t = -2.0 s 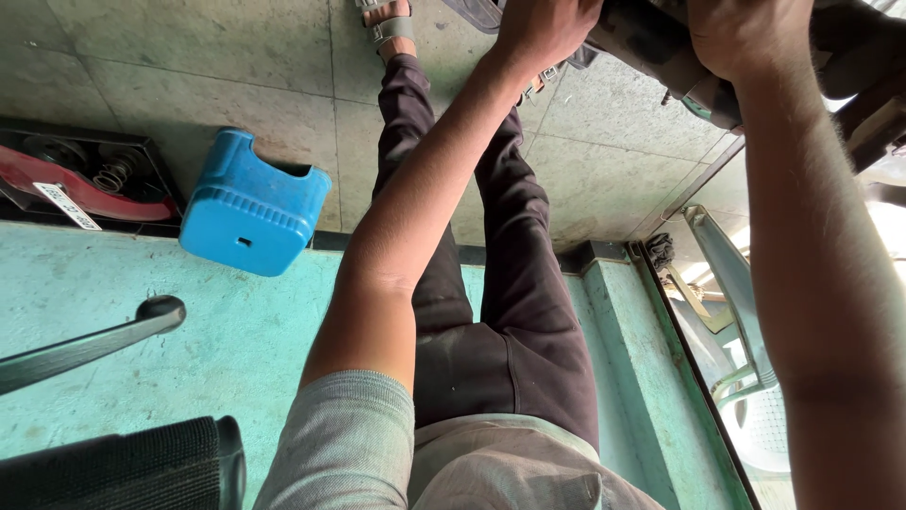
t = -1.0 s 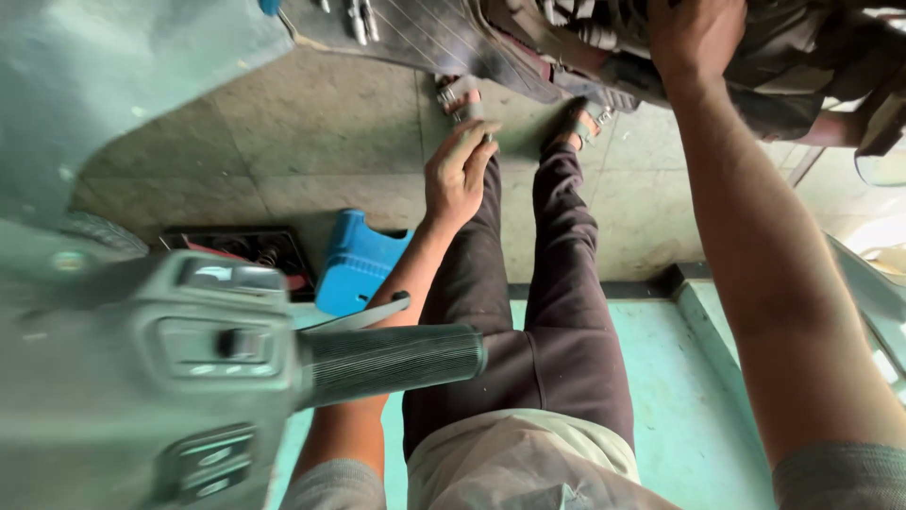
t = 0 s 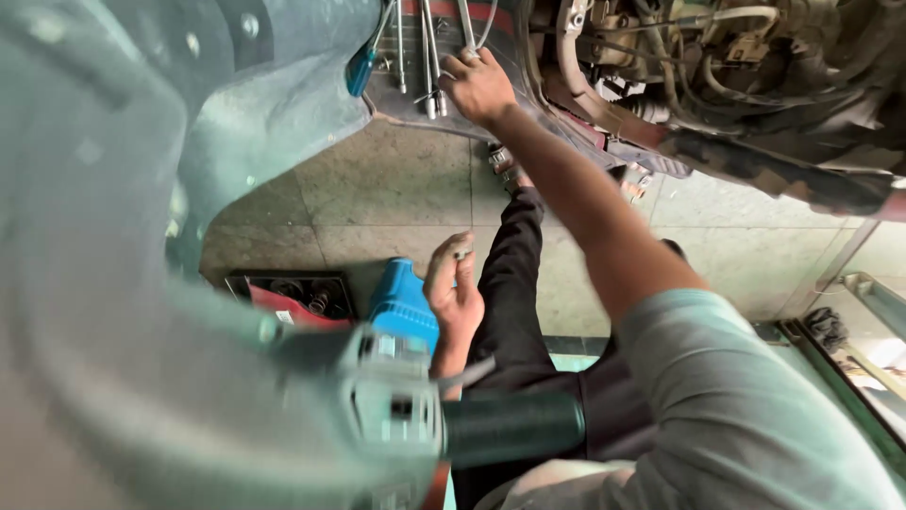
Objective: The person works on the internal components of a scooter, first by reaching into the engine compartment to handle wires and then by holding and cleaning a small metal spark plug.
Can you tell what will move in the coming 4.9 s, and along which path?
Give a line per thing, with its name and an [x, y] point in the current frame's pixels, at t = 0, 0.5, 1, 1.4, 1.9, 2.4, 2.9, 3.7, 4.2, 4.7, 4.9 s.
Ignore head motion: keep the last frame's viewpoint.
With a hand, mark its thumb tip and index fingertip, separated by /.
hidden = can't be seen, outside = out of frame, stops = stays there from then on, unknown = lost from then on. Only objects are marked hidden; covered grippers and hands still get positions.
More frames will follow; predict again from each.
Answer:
small metal spark plug: [460, 255] outside outside outside outside outside outside outside outside outside outside
thin grey wire cable: [490, 20] [674, 311] outside outside outside outside outside outside outside outside outside
left hand: [467, 257]/[467, 243] outside/[702, 502] outside outside outside outside outside outside outside outside outside
right hand: [450, 83]/[446, 81] [869, 423]/[853, 432] outside outside outside outside outside outside outside outside outside

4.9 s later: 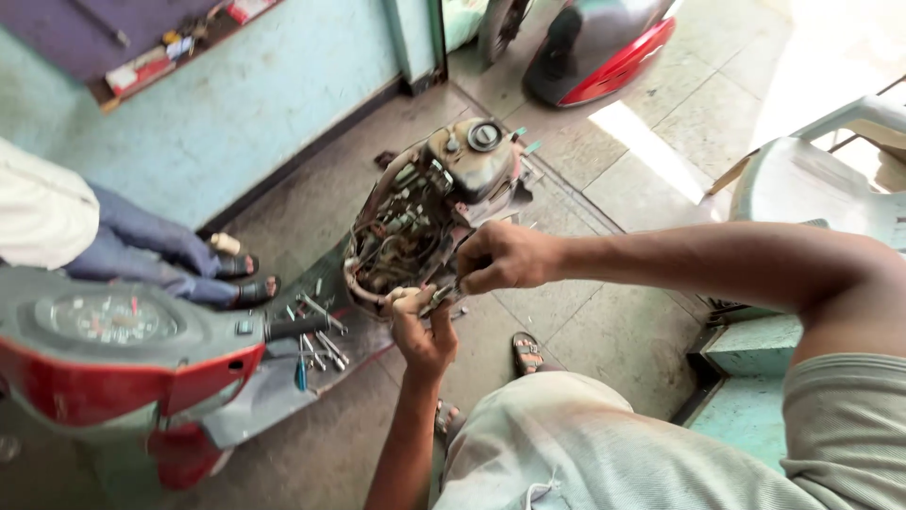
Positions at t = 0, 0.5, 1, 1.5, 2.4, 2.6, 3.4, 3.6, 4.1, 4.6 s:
small metal spark plug: [436, 299] [445, 294] [466, 284] [453, 296] [432, 295] [426, 294] [445, 290] [451, 291] [482, 291] [494, 285]
thin grey wire cable: [488, 238] [495, 261] [523, 204] [512, 220] [488, 246] [484, 246] [493, 218] [499, 221] [536, 209] [546, 247]
left hand: [445, 298]/[432, 292] [455, 293]/[446, 288] [458, 289]/[465, 297] [463, 299]/[448, 292] [436, 304]/[431, 293] [437, 298]/[422, 286] [443, 294]/[441, 296] [448, 294]/[444, 295] [475, 288]/[476, 293] [504, 280]/[491, 276]
right hand: [472, 290]/[475, 288] [482, 287]/[483, 283] [488, 281]/[480, 278] [484, 285]/[479, 281] [464, 290]/[460, 287] [462, 285]/[461, 285] [468, 282]/[468, 281] [474, 283]/[471, 280] [509, 275]/[506, 273] [527, 266]/[527, 267]

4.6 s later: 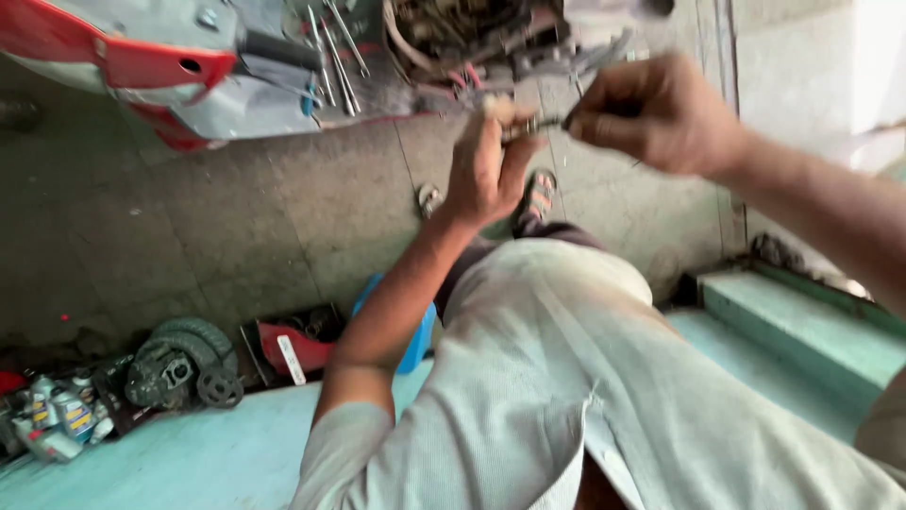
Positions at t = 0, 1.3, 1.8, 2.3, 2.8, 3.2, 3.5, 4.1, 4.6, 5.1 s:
small metal spark plug: [521, 129] [565, 123] [574, 121] [571, 121] [564, 126] [562, 134] [570, 132] [573, 147] [570, 155] [571, 146]
thin grey wire cable: [623, 113] [691, 100] [668, 104] [667, 103] [662, 105] [668, 112] [665, 114] [737, 65] [702, 74] [714, 115]
left hand: [536, 131]/[525, 113] [561, 131]/[561, 115] [567, 134]/[567, 110] [568, 134]/[565, 109] [561, 138]/[562, 109] [576, 149]/[561, 118] [569, 145]/[566, 125] [571, 153]/[562, 143] [588, 150]/[572, 137] [577, 156]/[563, 145]
right hand: [579, 125]/[579, 126] [636, 121]/[634, 102] [629, 127]/[625, 106] [624, 124]/[622, 108] [622, 127]/[619, 111] [622, 133]/[617, 116] [620, 133]/[613, 123] [621, 144]/[620, 142] [616, 153]/[616, 150] [631, 167]/[633, 157]

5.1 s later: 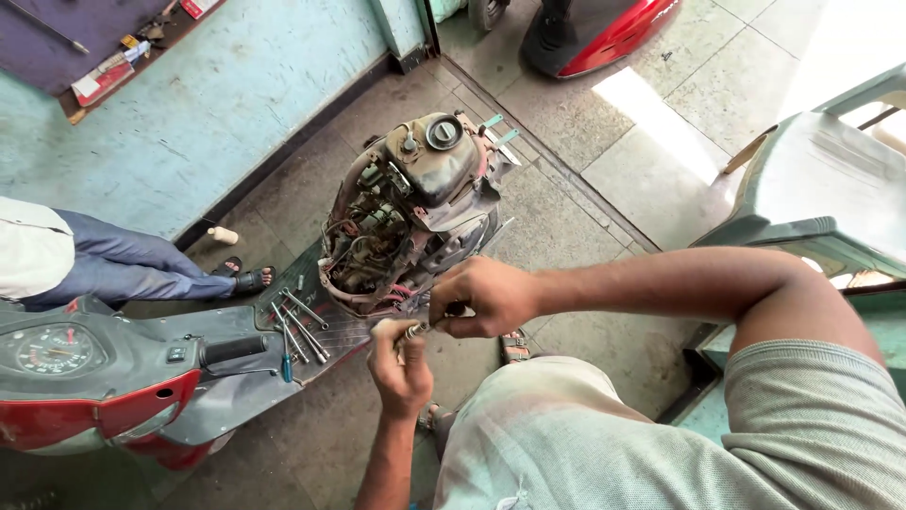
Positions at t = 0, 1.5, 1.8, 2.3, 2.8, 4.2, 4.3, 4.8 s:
small metal spark plug: [413, 331] [403, 342] [411, 335] [411, 333] [351, 336] [378, 338] stops
thin grey wire cable: [474, 276] [450, 281] [464, 246] [464, 260] [457, 230] [457, 250] [451, 261] [465, 254]
left hand: [414, 337]/[413, 332] [413, 341]/[400, 333] [399, 333]/[409, 343] [407, 335]/[407, 334] [358, 342]/[361, 334] [378, 348]/[380, 338] [378, 354]/[381, 342] [380, 356]/[386, 346]
right hand: [448, 327]/[444, 321] [433, 331]/[435, 328] [432, 325]/[433, 317] [436, 324]/[436, 318] [430, 274]/[421, 267] [414, 316]/[409, 314] stops

